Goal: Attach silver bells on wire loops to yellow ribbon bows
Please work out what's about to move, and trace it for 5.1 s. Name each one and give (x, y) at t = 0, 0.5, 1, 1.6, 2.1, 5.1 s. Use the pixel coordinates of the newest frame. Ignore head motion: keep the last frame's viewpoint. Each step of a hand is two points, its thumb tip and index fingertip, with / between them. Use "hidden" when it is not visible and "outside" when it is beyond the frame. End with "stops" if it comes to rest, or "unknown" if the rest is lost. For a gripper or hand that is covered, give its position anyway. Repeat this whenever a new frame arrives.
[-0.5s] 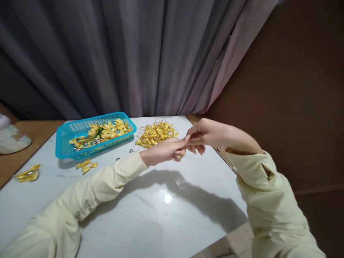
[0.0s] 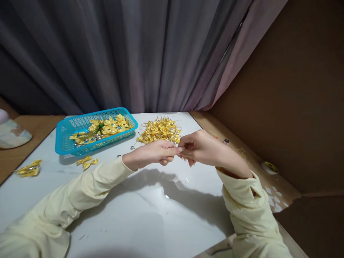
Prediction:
small clear plastic bag: (180, 165) (177, 167) (170, 159) (170, 159) (166, 169) hidden
left hand: (189, 151)/(167, 153) (178, 155)/(166, 159) (166, 133)/(160, 144) (167, 141)/(164, 151) (172, 159)/(171, 166) unknown
right hand: (183, 152)/(184, 159) (173, 155)/(177, 162) (171, 142)/(170, 150) (167, 137)/(170, 150) (167, 152)/(175, 162) outside

